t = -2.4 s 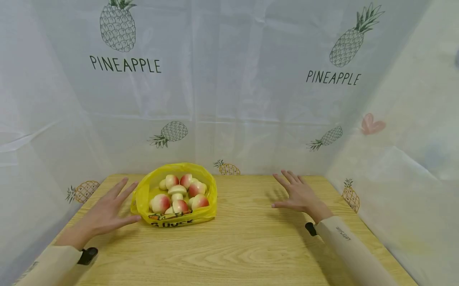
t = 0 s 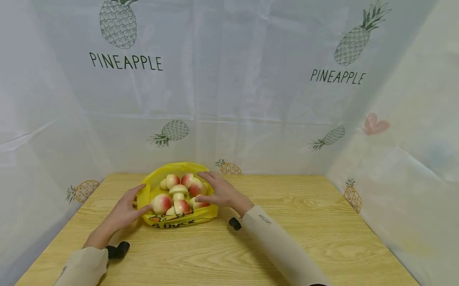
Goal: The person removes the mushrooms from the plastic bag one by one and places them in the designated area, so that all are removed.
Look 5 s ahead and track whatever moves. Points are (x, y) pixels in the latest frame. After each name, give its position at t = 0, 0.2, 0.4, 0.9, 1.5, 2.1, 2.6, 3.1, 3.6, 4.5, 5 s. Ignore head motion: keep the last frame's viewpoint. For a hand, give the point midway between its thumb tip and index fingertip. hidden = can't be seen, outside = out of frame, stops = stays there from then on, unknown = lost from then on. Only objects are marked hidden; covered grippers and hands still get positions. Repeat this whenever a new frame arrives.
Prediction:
cream and red toy mushroom: (198, 188) (198, 188) (198, 188) (196, 190) (196, 190) (196, 190) (196, 188) (202, 177) (221, 172) (231, 185) (231, 186)
right hand: (195, 188) (193, 189) (190, 189) (191, 187) (195, 190) (192, 190) (191, 189) (198, 177) (217, 172) (230, 180) (230, 181)

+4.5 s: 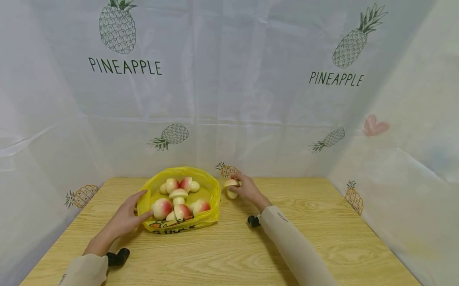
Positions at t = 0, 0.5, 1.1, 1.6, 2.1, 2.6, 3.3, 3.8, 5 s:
cream and red toy mushroom: (200, 207) (200, 207) (200, 207) (200, 207) (200, 207) (200, 207) (198, 206) (196, 203) (196, 199)
right hand: (230, 183) (230, 184) (230, 184) (228, 179) (209, 189) (196, 202) (196, 206) (197, 204) (199, 194)

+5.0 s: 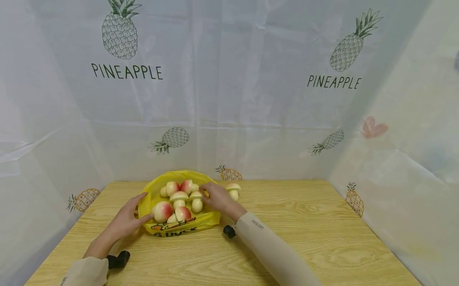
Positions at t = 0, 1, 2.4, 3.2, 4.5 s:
cream and red toy mushroom: (196, 201) (197, 200) (218, 189) (237, 182) (249, 191)
right hand: (199, 197) (193, 201) (216, 191) (238, 182) (250, 189)

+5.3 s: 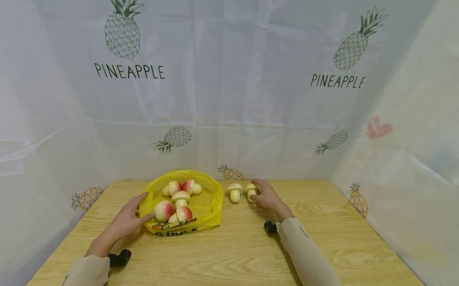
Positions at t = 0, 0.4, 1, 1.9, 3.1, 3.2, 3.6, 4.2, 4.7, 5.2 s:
cream and red toy mushroom: (181, 215) (181, 215) (181, 215) (181, 215) (181, 215) (181, 215) (181, 214) (187, 213) (192, 209) (195, 206)
right hand: (252, 190) (251, 190) (255, 184) (236, 185) (179, 211) (177, 213) (176, 216) (185, 215) (190, 208) (195, 203)

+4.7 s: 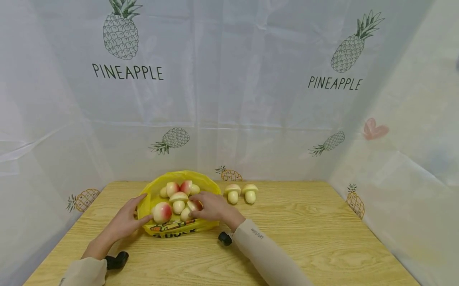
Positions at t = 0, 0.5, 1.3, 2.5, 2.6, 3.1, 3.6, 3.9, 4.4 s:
cream and red toy mushroom: (190, 211) (193, 207) (192, 205) (200, 196) (202, 195) (215, 193) (230, 191) (239, 190) (252, 184)
right hand: (188, 210) (193, 204) (188, 205) (197, 197) (199, 196) (212, 194) (228, 192) (238, 192) (253, 185)

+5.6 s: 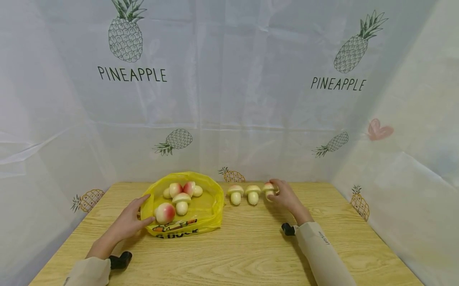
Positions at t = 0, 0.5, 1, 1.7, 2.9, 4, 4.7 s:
right hand: (271, 190) (270, 192) (270, 192) (272, 187) (242, 193) (188, 201) (176, 205)

